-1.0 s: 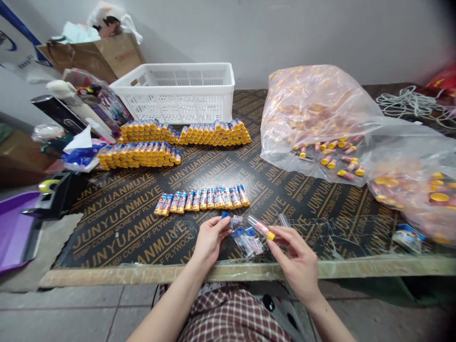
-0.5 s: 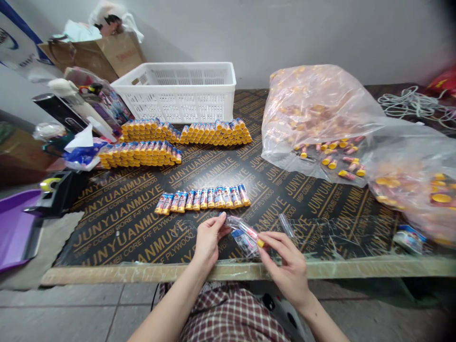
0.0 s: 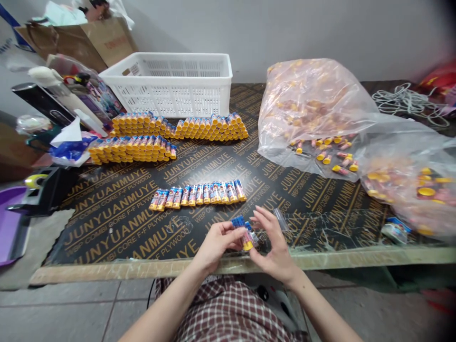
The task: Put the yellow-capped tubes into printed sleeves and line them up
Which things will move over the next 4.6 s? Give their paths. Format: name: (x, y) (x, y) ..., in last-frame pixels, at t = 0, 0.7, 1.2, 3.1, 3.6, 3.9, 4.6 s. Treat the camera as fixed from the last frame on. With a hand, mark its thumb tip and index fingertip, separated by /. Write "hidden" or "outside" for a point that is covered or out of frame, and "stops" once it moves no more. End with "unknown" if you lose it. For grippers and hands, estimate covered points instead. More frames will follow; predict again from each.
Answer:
yellow-capped tube: (246, 238) (248, 243) (231, 222) hidden hidden hidden hidden
blue printed sleeve: (242, 230) (245, 235) (229, 216) hidden hidden hidden hidden
yellow-capped tube: hidden hidden hidden (313, 181) (293, 214) (292, 215) (263, 226)
blue printed sleeve: hidden hidden hidden hidden (241, 231) (242, 232) (232, 221)
left hand: (249, 232)/(248, 232) (251, 236)/(252, 241) (234, 214)/(232, 220) unknown
right hand: (254, 245)/(253, 215) (254, 255)/(251, 215) (251, 244)/(259, 205) (309, 188)/(314, 185) (298, 221)/(294, 208) (293, 217)/(282, 206) (272, 239)/(272, 230)

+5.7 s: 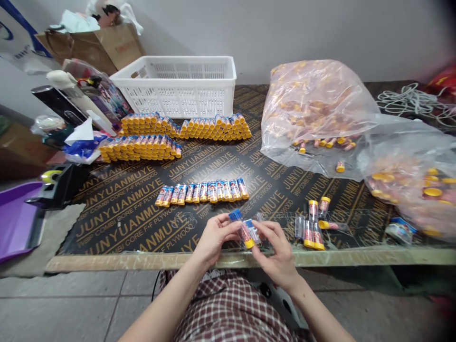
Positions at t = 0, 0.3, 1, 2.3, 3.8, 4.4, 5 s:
yellow-capped tube: (246, 235) (250, 244) (219, 209) hidden hidden hidden hidden
blue printed sleeve: (240, 224) (247, 235) (217, 204) hidden hidden hidden hidden
yellow-capped tube: (313, 211) (313, 211) (313, 211) (293, 204) (246, 235) (250, 243) (203, 198)
blue printed sleeve: hidden hidden hidden (242, 226) (240, 224) (247, 234) (203, 194)
left hand: (244, 222)/(241, 218) (253, 236)/(252, 238) (225, 205)/(218, 207) (236, 225)/(234, 227) (245, 222)/(238, 214) (255, 234)/(251, 233) (214, 195)/(205, 195)
right hand: (257, 244)/(253, 223) (257, 255)/(250, 218) (280, 217)/(292, 190) (294, 201)/(294, 191) (257, 244)/(254, 222) (256, 257)/(252, 219) (288, 208)/(301, 188)

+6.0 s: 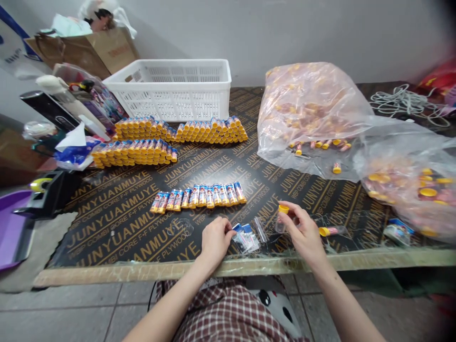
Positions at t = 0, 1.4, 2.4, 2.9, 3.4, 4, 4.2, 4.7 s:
yellow-capped tube: (282, 218) (239, 238) (243, 252) (184, 198) hidden hidden hidden hidden
blue printed sleeve: (239, 233) (230, 226) (242, 242) (184, 194) hidden hidden hidden hidden
clear plastic tube cover: (261, 230) (261, 230) (261, 230) (261, 230) (261, 230) (261, 230) (260, 225) (357, 211)
clear plastic tube cover: (297, 232) (297, 232) (297, 232) (297, 232) (297, 232) (294, 223) (270, 222) (368, 212)
left hand: (233, 232)/(231, 234) (231, 217)/(228, 216) (250, 243)/(248, 238) (193, 190)/(185, 191) (236, 232)/(231, 233) (232, 231)/(229, 235) (235, 232)/(230, 237) (235, 232)/(234, 227)
right hand: (281, 214)/(279, 204) (258, 248)/(246, 235) (253, 264)/(249, 222) (283, 233)/(286, 210) (292, 220)/(299, 211) (284, 224)/(287, 223) (262, 229)/(264, 218) (358, 214)/(361, 211)

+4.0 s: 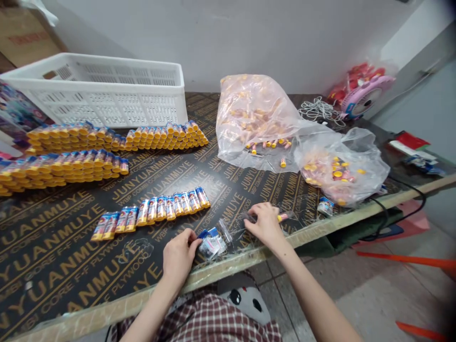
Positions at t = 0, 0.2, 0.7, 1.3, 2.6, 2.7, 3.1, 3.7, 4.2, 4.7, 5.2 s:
yellow-capped tube: (284, 217) (284, 217) (284, 217) (282, 207) (199, 247) (198, 248) (208, 259) (208, 257) (114, 221) hidden hidden
blue printed sleeve: (206, 239) (205, 240) (201, 239) (194, 231) (187, 232) (191, 236) (204, 250) (205, 249) (114, 217) hidden hidden
clear plastic tube cover: (225, 230) (224, 226) (298, 196) (292, 202) stops
clear plastic tube cover: (250, 218) (230, 221) (304, 195) hidden (294, 202) stops
left hand: (197, 239)/(195, 244) (199, 239)/(195, 246) (199, 240)/(198, 234) (193, 227)/(192, 229) (190, 231)/(188, 227) (195, 235)/(194, 231) (207, 247)/(208, 251) (209, 249)/(210, 252) (135, 209)/(126, 214) (199, 237)/(194, 239) (198, 239)/(197, 243)
right hand: (245, 220)/(247, 218) (226, 229)/(227, 219) (298, 198)/(300, 195) (277, 213)/(268, 200) (215, 253)/(205, 247) (214, 253)/(208, 237) (217, 268)/(204, 229) (214, 270)/(206, 228) (251, 219)/(256, 198) (269, 215)/(272, 210) (259, 228)/(267, 235)

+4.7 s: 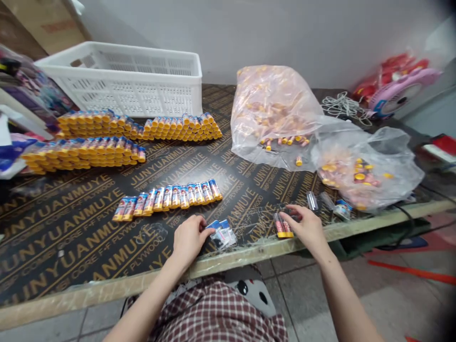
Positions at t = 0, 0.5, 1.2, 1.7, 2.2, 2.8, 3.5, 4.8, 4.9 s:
yellow-capped tube: (279, 226) (273, 223) (235, 222) (227, 227) (219, 239) (225, 251) (132, 204) hidden hidden
blue printed sleeve: (217, 229) (217, 229) (207, 219) (203, 219) (213, 228) (221, 240) (132, 200) hidden hidden
yellow-capped tube: (286, 226) (286, 226) (286, 226) (286, 226) (286, 226) (286, 226) hidden (261, 221) (246, 220)
left hand: (211, 227)/(207, 228) (211, 228)/(209, 232) (208, 220)/(202, 214) (197, 212)/(197, 216) (215, 226)/(211, 218) (228, 240)/(227, 238) (157, 196)/(147, 199) (212, 225)/(207, 228) (211, 222)/(202, 223)
right hand: (284, 213)/(287, 208) (272, 224)/(279, 232) (244, 235)/(240, 222) (239, 244)/(234, 231) (232, 247)/(225, 228) (232, 262)/(223, 225) (250, 226)/(261, 198) (256, 221)/(256, 218) (251, 227)/(250, 223)

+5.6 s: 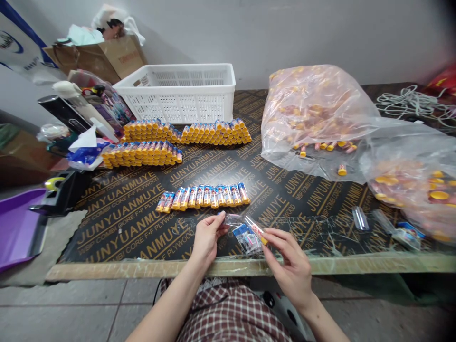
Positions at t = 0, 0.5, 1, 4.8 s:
yellow-capped tube: (256, 231) (245, 242) (250, 251) hidden
blue printed sleeve: (232, 219) (236, 228) (247, 241) hidden
bunch of yellow-capped tubes: (326, 143) (326, 143) (326, 143) (325, 134)
left hand: (227, 212)/(227, 220) (242, 226)/(239, 222) (257, 248)/(257, 243) (312, 144)/(305, 133)
right hand: (267, 248)/(262, 237) (257, 252)/(252, 233) (258, 267)/(250, 227) (320, 142)/(322, 141)

